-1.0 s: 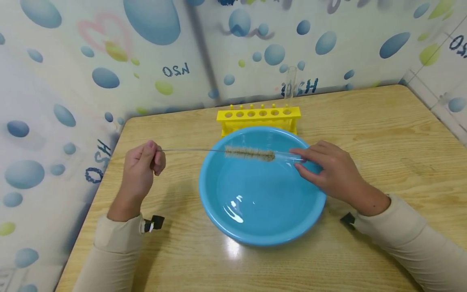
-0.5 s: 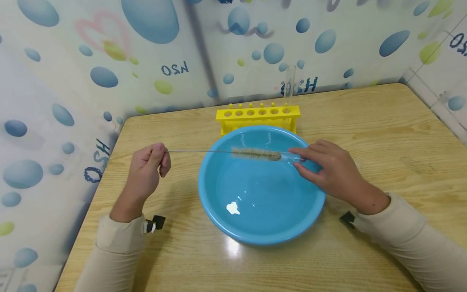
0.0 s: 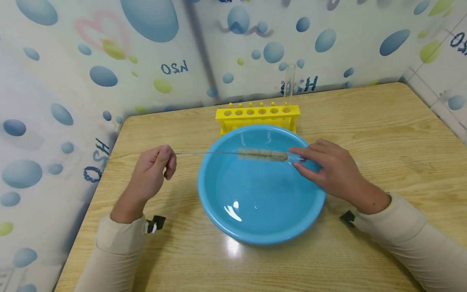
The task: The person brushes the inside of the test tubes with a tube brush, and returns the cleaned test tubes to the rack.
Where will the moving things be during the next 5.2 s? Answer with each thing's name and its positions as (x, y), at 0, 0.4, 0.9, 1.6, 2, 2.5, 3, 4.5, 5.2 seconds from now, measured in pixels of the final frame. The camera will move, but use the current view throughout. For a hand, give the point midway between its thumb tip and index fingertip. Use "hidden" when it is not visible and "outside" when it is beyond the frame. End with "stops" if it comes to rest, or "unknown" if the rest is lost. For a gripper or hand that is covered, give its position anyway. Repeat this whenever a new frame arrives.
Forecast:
wire test tube brush: (226, 152) (230, 153) (235, 155) (241, 156) (246, 157) (248, 158) (251, 158) (257, 162) (258, 164)
left hand: (166, 158) (167, 160) (172, 164) (179, 168) (184, 169) (186, 172) (188, 173) (194, 177) (198, 178)

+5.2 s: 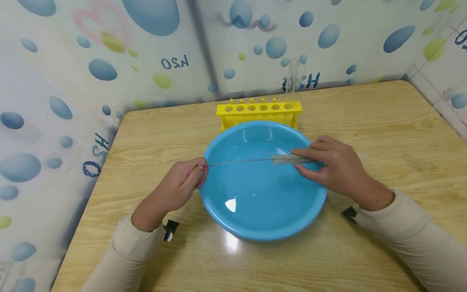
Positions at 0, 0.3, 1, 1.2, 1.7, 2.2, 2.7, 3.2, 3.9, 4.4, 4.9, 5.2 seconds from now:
wire test tube brush: (260, 160) (262, 160) (270, 160) (275, 160) (283, 158) (289, 159) stops
clear glass test tube: (318, 159) (319, 159) (319, 159) (320, 159) (320, 158) (319, 158) (314, 156) (308, 157) (302, 156) stops
left hand: (199, 173) (200, 175) (208, 174) (214, 173) (224, 171) (232, 172) (232, 172) (232, 172) (231, 172) (231, 165) (231, 161) (231, 158)
right hand: (291, 161) (291, 162) (290, 161) (290, 161) (290, 160) (289, 162) (283, 163) (278, 163) (271, 163) (271, 164) (274, 160) (273, 160)

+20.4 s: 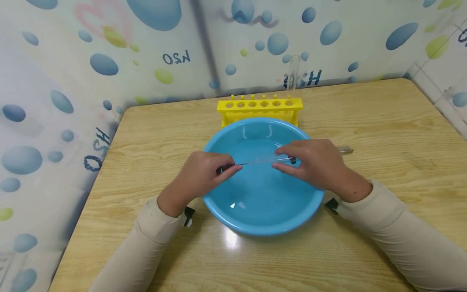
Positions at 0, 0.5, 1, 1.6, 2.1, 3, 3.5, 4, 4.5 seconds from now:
wire test tube brush: (290, 158) (288, 159) (272, 162) (251, 166) (237, 168) (246, 165) (261, 165) (273, 163) (284, 159)
left hand: (232, 172) (226, 172) (210, 177) (191, 180) (177, 182) (188, 179) (202, 182) (214, 179) (227, 177)

